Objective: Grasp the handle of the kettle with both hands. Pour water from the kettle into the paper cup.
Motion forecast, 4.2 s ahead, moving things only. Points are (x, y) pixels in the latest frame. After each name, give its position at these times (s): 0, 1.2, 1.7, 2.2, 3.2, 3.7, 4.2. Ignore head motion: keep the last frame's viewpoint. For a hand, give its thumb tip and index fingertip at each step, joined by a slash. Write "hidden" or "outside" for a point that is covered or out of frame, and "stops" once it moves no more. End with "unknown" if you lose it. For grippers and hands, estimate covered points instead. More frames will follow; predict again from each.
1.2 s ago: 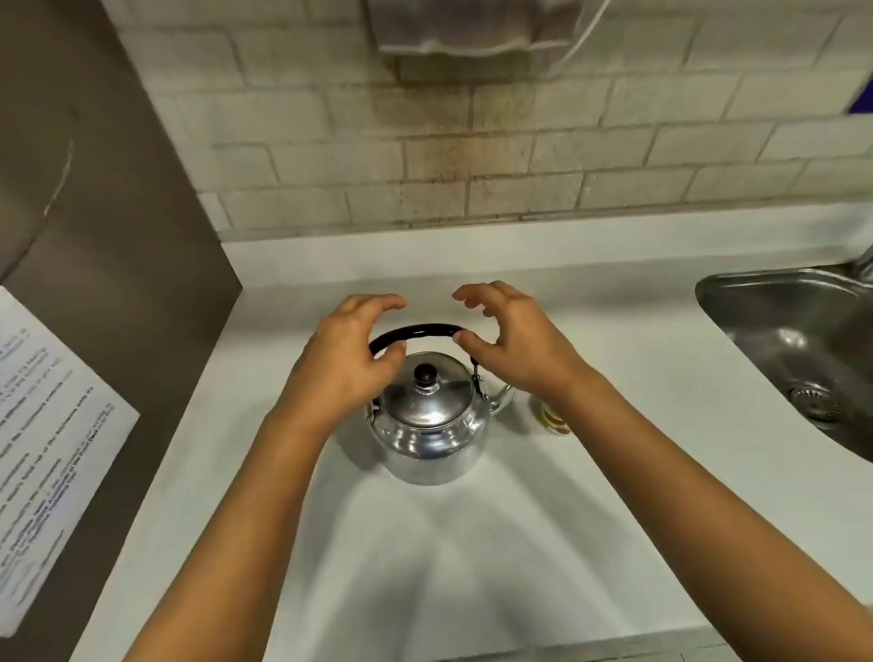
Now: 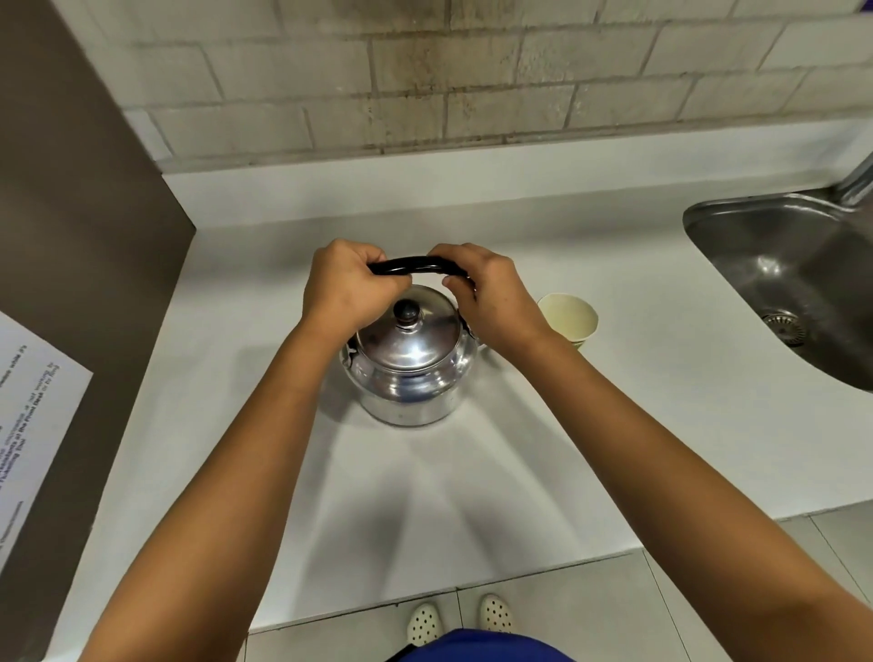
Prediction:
silver kettle with black handle: (408, 351) (464, 311) (475, 303) (488, 296) (482, 294) (484, 291) (490, 290)
left hand: (402, 278)/(392, 291) (469, 234)/(468, 241) (499, 227)/(504, 227) (519, 214)/(524, 216) (522, 211)/(519, 209) (521, 208)/(520, 206) (528, 208)/(535, 207)
right hand: (450, 279)/(429, 252) (473, 357)/(508, 297) (474, 353)/(509, 301) (478, 346)/(510, 295) (472, 342)/(505, 295) (474, 339)/(505, 291) (479, 338)/(505, 292)

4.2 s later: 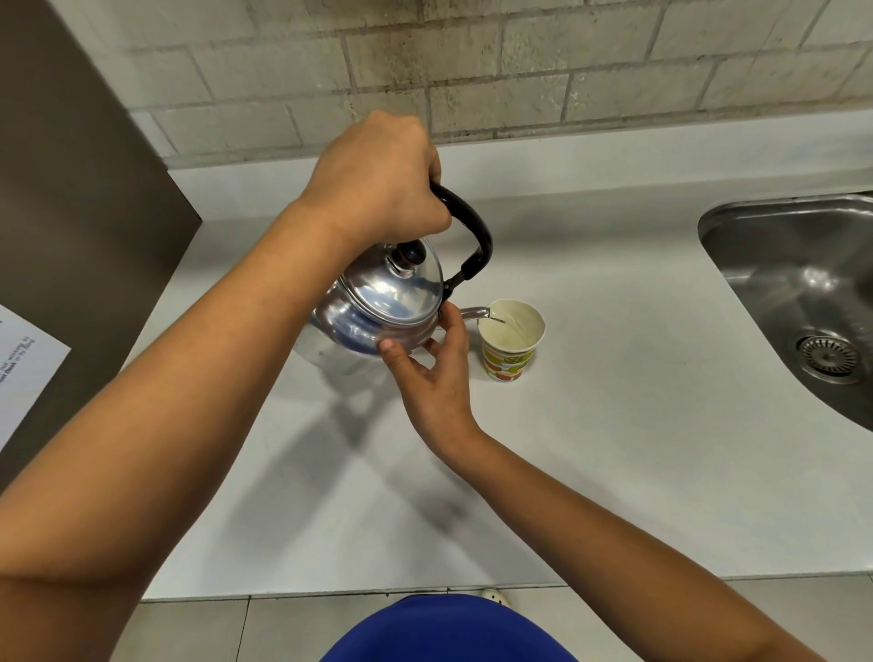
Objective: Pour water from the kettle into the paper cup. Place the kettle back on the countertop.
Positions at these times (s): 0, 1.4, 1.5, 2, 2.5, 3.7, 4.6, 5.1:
silver kettle with black handle: (383, 293) (385, 293) (385, 292) (388, 294) (371, 297) (329, 340) (332, 353) (334, 355)
left hand: (430, 209)/(432, 209) (433, 205)/(432, 204) (432, 204)/(431, 203) (436, 205)/(437, 205) (392, 215)/(391, 220) (311, 258)/(302, 264) (325, 284)/(308, 291) (327, 285)/(318, 291)
right hand: (381, 342)/(432, 296) (380, 339)/(431, 296) (380, 337)/(432, 296) (383, 339)/(436, 296) (375, 346)/(433, 296) (353, 259)/(339, 231) (359, 285)/(348, 264) (361, 287)/(348, 263)

